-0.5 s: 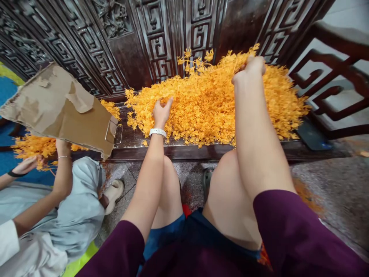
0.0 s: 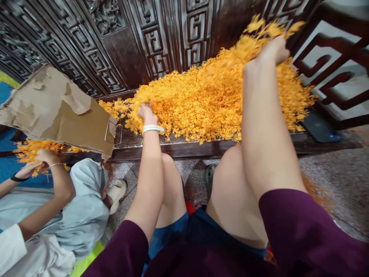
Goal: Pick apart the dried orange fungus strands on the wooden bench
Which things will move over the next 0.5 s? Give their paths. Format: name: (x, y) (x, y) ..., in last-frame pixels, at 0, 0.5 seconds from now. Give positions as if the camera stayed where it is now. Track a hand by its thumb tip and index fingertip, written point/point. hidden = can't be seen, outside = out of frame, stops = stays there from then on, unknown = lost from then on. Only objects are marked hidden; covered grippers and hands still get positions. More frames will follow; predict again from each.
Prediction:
orange leafy sprig: (231, 45) (233, 32)
left hand: (143, 102)/(145, 99) (163, 91)/(152, 94)

